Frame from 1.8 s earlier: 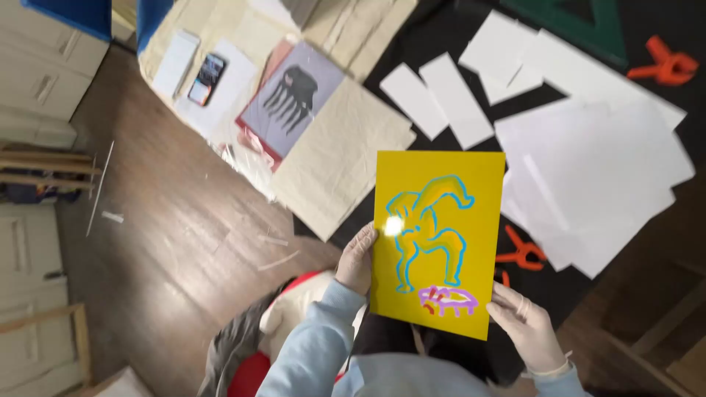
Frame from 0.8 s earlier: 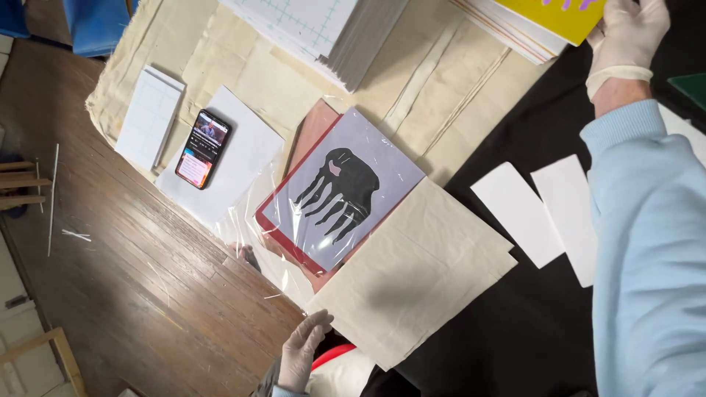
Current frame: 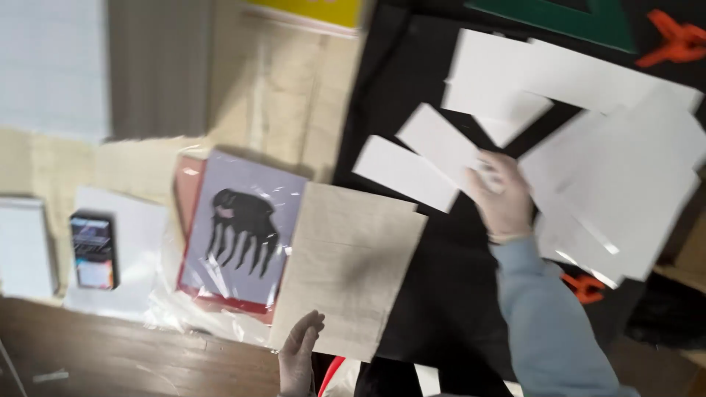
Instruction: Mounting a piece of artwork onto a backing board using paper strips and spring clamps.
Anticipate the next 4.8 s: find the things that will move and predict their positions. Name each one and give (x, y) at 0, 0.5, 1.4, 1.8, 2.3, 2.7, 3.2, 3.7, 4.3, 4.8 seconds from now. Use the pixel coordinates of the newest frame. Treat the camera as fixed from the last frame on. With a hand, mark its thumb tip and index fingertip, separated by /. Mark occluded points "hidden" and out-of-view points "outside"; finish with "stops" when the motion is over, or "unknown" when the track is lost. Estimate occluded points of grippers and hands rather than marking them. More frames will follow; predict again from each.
white paper sheet: (629, 182) (645, 188) outside outside outside outside outside outside hidden hidden
white board with green grid: (50, 64) (50, 64) (50, 64) (50, 64) (50, 64) (50, 64) outside (40, 38) outside outside
left hand: (314, 329)/(313, 314) (383, 322)/(383, 305) (378, 334)/(377, 314) (325, 354)/(324, 340) (313, 341)/(312, 330) (218, 276)/(202, 266) (283, 340)/(277, 327) (307, 366)/(300, 353) outside outside
right hand: (469, 173)/(479, 155) (533, 223)/(575, 194) (702, 34)/outside outside outside (159, 11)/(170, 10) (23, 24)/(63, 39) (85, 2)/(100, 9) outside/(236, 383) outside

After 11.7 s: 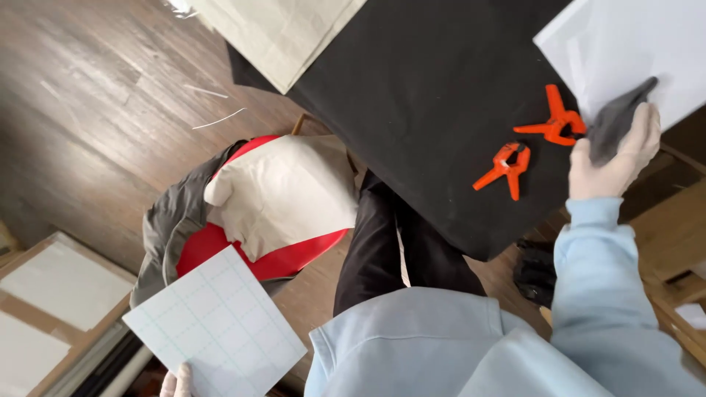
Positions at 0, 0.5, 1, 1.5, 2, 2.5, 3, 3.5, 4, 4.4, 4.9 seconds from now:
white board with green grid: (216, 329) (212, 337) (216, 349) (214, 333) (217, 333) (218, 330) (215, 328) (218, 327) (221, 328) (217, 332) (213, 331)
left hand: (187, 381)/(188, 371) (184, 368)/(189, 358) (188, 366)/(192, 362) (187, 367)/(184, 361) (188, 364)/(188, 361) (190, 360)/(188, 356) (188, 358)/(186, 352) (191, 356)/(187, 352) (191, 360)/(188, 355) (189, 358)/(187, 354) (184, 360)/(184, 352)
right hand: (573, 150)/(615, 115) (408, 180)/(416, 168) (386, 249)/(386, 240) (411, 133)/(421, 126) (412, 132)/(415, 130) (457, 188)/(458, 187) (407, 173)/(408, 160) (406, 165)/(405, 156) (403, 198)/(400, 174) (393, 253)/(386, 243) (397, 245)/(387, 230)

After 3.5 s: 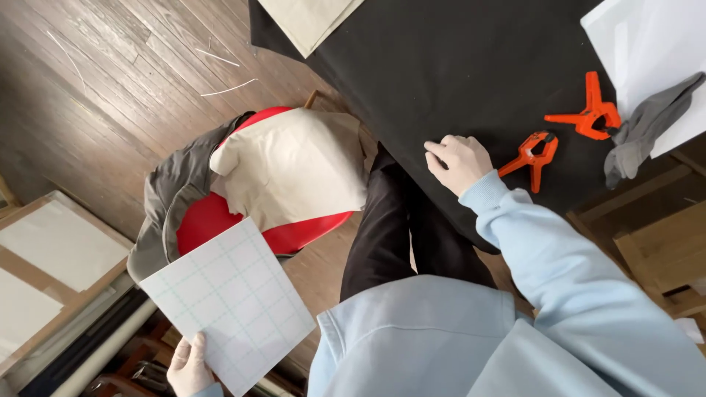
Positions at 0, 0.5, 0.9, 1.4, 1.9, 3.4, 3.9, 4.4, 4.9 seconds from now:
white board with green grid: (228, 304) (231, 306) (227, 309) (223, 308) (220, 284) outside outside outside (431, 93)
left hand: (201, 331)/(197, 328) (201, 335)/(197, 330) (200, 333)/(196, 329) (194, 334)/(194, 327) (188, 320)/(184, 310) outside outside outside (274, 117)/(295, 102)
right hand: (429, 153)/(429, 144) (422, 187)/(421, 163) (408, 242)/(402, 231) (415, 233)/(406, 217) (462, 254)/(458, 238) unknown

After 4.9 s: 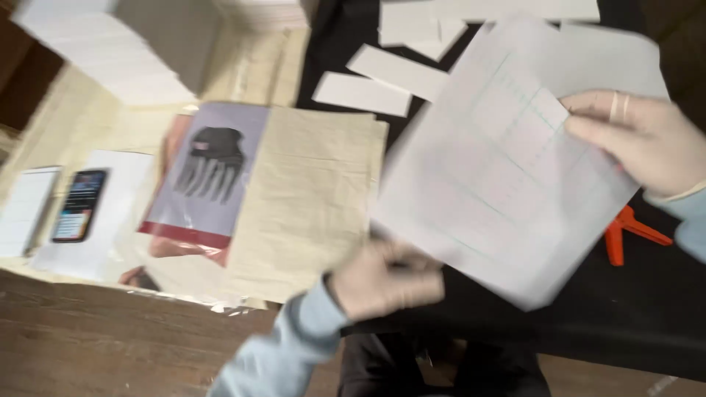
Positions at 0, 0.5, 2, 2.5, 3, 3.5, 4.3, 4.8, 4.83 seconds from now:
white board with green grid: (507, 171) (456, 229) (453, 247) (456, 244) (449, 243) (458, 244) stops
left hand: (432, 291)/(433, 265) (386, 331)/(385, 305) (397, 286)/(415, 267) (402, 284)/(426, 267) (379, 318)/(365, 308) (422, 318)/(423, 275) (433, 320)/(430, 271) stops
right hand: (569, 124)/(552, 113) (406, 231)/(417, 239) outside outside/(425, 380) outside/(490, 396) (478, 334)/(483, 302) (470, 332)/(473, 303) stops

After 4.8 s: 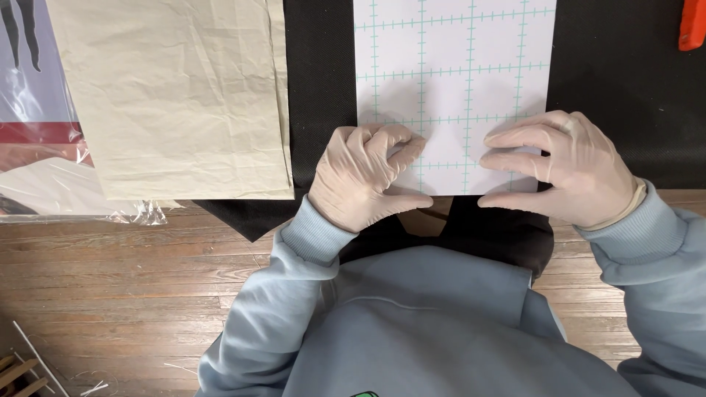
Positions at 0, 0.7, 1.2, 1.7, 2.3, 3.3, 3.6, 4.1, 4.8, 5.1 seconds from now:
left hand: (433, 198)/(411, 128) (426, 195)/(404, 131) (432, 194)/(419, 123) (430, 197)/(419, 125) (430, 194)/(416, 124) (415, 198)/(406, 125) (397, 208)/(398, 126) (375, 199)/(385, 131) (419, 199)/(415, 133) (419, 198)/(415, 134)
right hand: (486, 198)/(488, 158) (482, 194)/(485, 150) (484, 193)/(490, 146) (486, 195)/(487, 149) (489, 195)/(486, 150) (441, 196)/(445, 150) (441, 193)/(445, 147) (443, 198)/(448, 146) stops

